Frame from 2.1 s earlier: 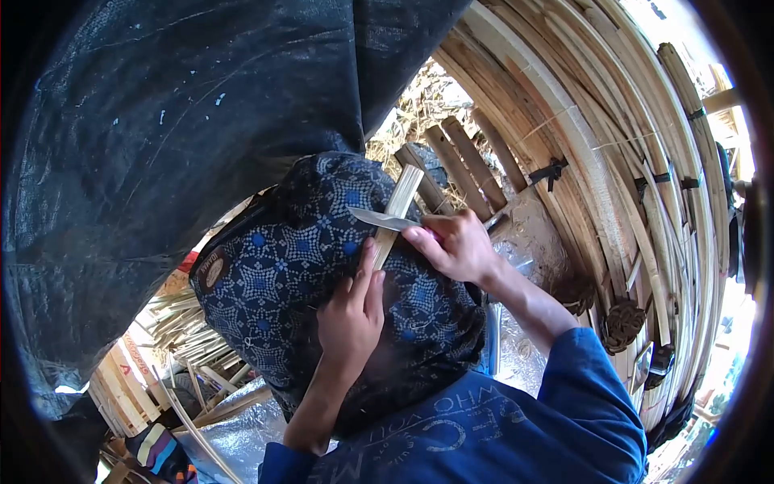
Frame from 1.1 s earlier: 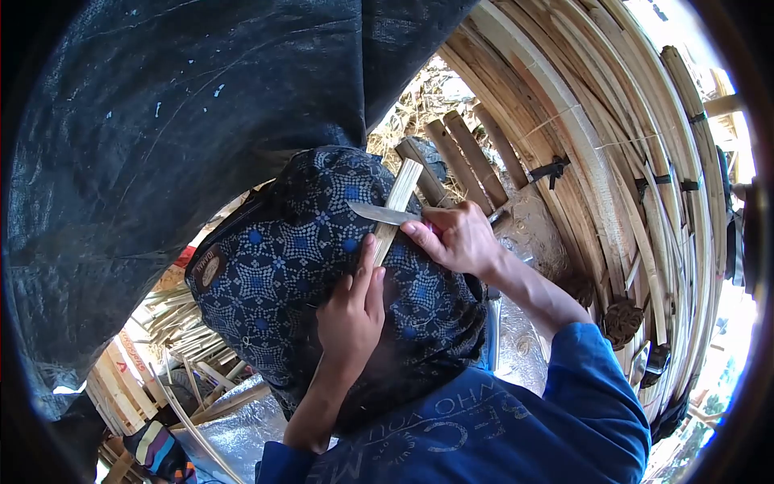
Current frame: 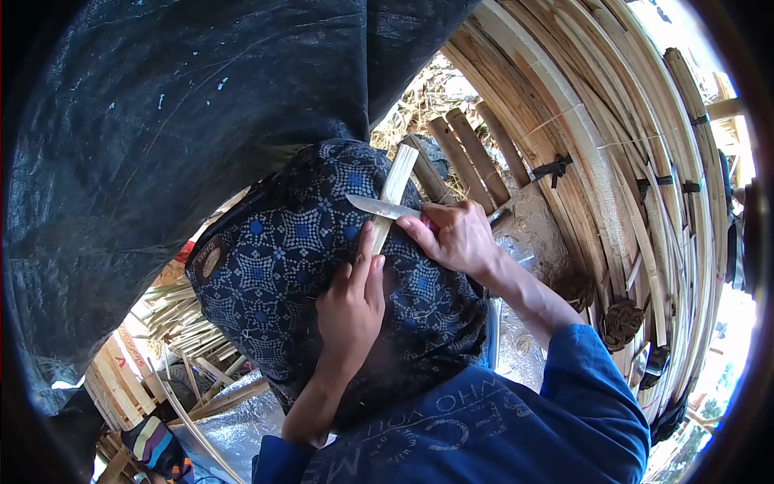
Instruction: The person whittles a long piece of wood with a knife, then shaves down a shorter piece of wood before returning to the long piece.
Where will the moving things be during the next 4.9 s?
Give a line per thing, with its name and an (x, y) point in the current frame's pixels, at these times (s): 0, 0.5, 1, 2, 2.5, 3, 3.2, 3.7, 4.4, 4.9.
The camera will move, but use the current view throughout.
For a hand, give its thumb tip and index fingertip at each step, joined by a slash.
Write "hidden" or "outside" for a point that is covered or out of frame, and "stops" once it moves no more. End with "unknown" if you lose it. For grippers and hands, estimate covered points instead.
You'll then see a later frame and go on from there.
knife with pink handle: (397, 212) (450, 216) (510, 183) (470, 144) (465, 137) (451, 144) (451, 162) (460, 158) (501, 182) (454, 196)
long flat bamboo strip: (380, 232) (383, 236) (430, 232) (429, 224) (429, 221) (429, 218) (428, 216) (418, 234) (403, 260) (412, 253)
left hand: (380, 259)/(370, 225) (380, 269)/(370, 229) (421, 260)/(416, 221) (418, 256)/(421, 221) unknown
right hand: (400, 225)/(432, 233) (447, 254)/(459, 255) (519, 207)/(507, 207) (483, 157)/(477, 174) (476, 151)/(474, 174) (462, 157)/(459, 179) (466, 166)/(466, 187) (460, 168)/(452, 182) (512, 198)/(487, 189) (457, 214)/(454, 210)

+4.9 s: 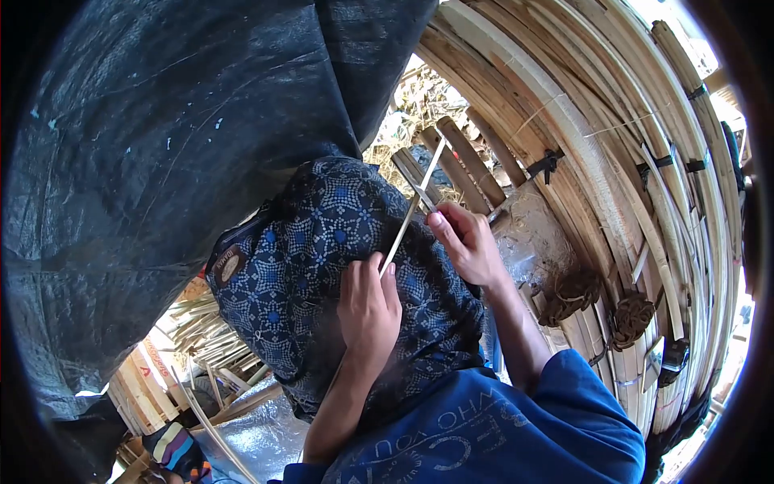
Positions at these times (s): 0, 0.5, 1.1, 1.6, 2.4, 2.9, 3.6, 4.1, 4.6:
knife with pink handle: (427, 202) (403, 239) (427, 201) (395, 250) (359, 227) (376, 325) (416, 272) (453, 180) (446, 178)
long flat bamboo strip: (389, 258) (419, 223) (399, 250) (371, 272) (349, 281) (374, 301) (404, 257) (396, 284) (398, 282)
left hand: (391, 266)/(380, 255) (402, 251)/(396, 242) (389, 264)/(382, 257) (362, 285)/(370, 304) (345, 295)/(359, 313) (358, 328)/(369, 343) (385, 298)/(394, 318) stops
right hand: (428, 218)/(431, 215) (422, 239)/(432, 239) (428, 224)/(440, 238) (397, 260)/(418, 264) (361, 240)/(389, 260) (386, 336)/(416, 319) (423, 280)/(450, 271) (452, 212)/(457, 224) (448, 210)/(450, 193)

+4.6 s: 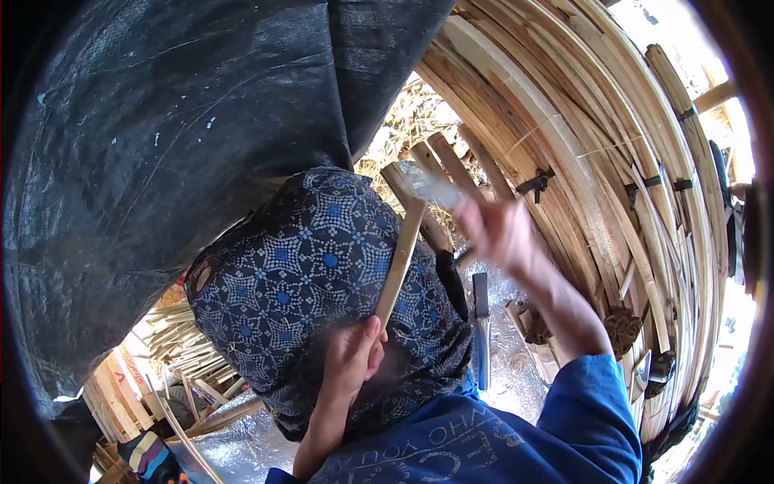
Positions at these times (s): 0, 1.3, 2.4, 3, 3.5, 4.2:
knife with pink handle: (443, 194) (416, 280) (405, 279) (400, 313) (427, 235) (494, 157)
long flat bamboo strip: (388, 299) (388, 305) (385, 307) (389, 292) (388, 309) (390, 315)
right hand: (444, 226)/(445, 209) (413, 305)/(445, 289) (414, 302)/(441, 289) (425, 275)/(451, 272) (450, 221)/(468, 233) (481, 191)/(494, 212)

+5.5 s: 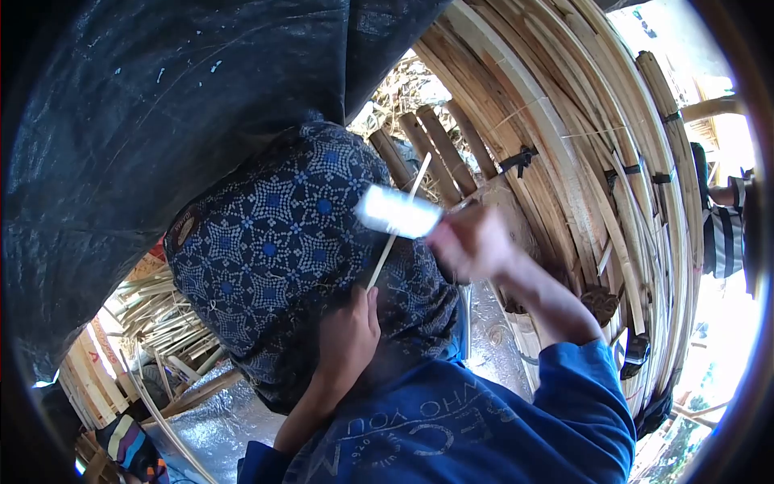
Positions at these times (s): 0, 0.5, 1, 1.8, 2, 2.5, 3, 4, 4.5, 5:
knife with pink handle: (414, 218) (463, 146) (469, 123) (410, 202) (498, 111) (472, 167) (439, 143) (423, 145) (454, 149) (441, 145)
left hand: (374, 290)/(366, 300) (373, 291)/(365, 305) (373, 292)/(366, 307) (370, 290)/(370, 308) (369, 296)/(370, 312) stops
right hand: (442, 214)/(443, 221) (443, 193)/(444, 206) (465, 146)/(458, 167) (446, 180)/(447, 192) (479, 145)/(480, 160) (472, 169)/(469, 185) (449, 155)/(446, 179) (435, 150)/(437, 176) (463, 156)/(443, 163) (428, 159)/(427, 158)

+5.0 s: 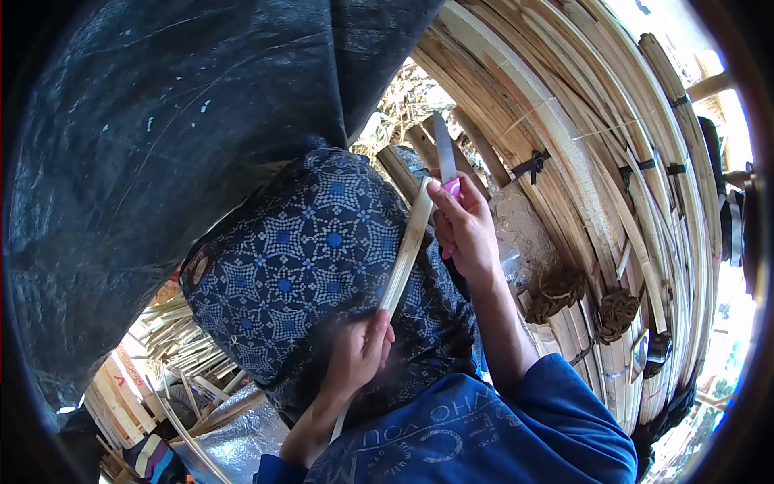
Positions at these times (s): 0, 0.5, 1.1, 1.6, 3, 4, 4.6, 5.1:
knife with pink handle: (446, 167) (478, 143) (497, 136) (330, 280) (405, 210) (417, 196) (418, 199) (445, 177)
long flat bamboo strip: (392, 294) (327, 338) (273, 298) (266, 297) (305, 269) (307, 272) (301, 275) (299, 274)
left hand: (383, 313)/(390, 342) (306, 370)/(305, 379) (259, 302)/(247, 300) (271, 297)/(258, 295) (284, 290)/(264, 304) (285, 292)/(266, 309) (287, 288)/(268, 306) (283, 290)/(267, 302)
right hand: (434, 184)/(433, 182) (447, 166)/(456, 158) (477, 163)/(477, 156) (351, 322)/(335, 281) (435, 231)/(423, 203) (442, 201)/(439, 221) (440, 202)/(433, 224) (474, 179)/(456, 209)

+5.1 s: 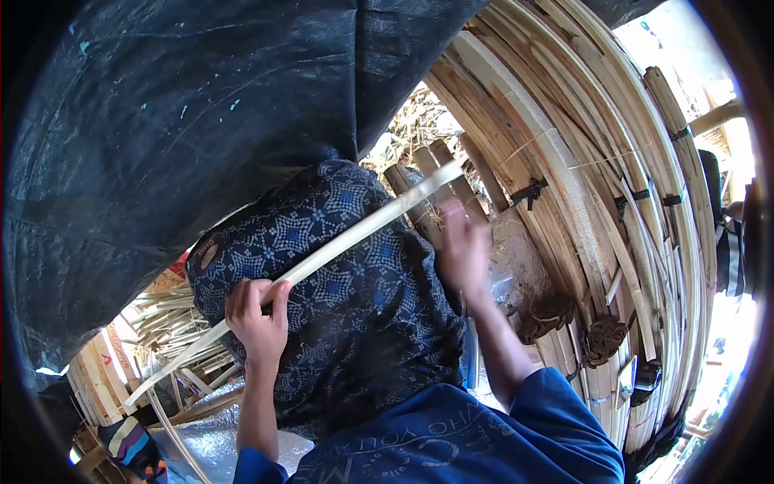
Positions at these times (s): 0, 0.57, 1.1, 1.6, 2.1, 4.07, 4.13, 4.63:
knife with pink handle: (444, 194) (507, 167) (537, 148) (470, 170) (413, 191) (553, 137) (556, 145) (488, 162)
right hand: (470, 197)/(452, 225) (499, 184)/(484, 210) (505, 176)/(480, 203) (478, 180)/(456, 207) (445, 196)/(438, 197) (547, 160)/(531, 183) (501, 176)/(492, 192) (493, 186)/(475, 217)

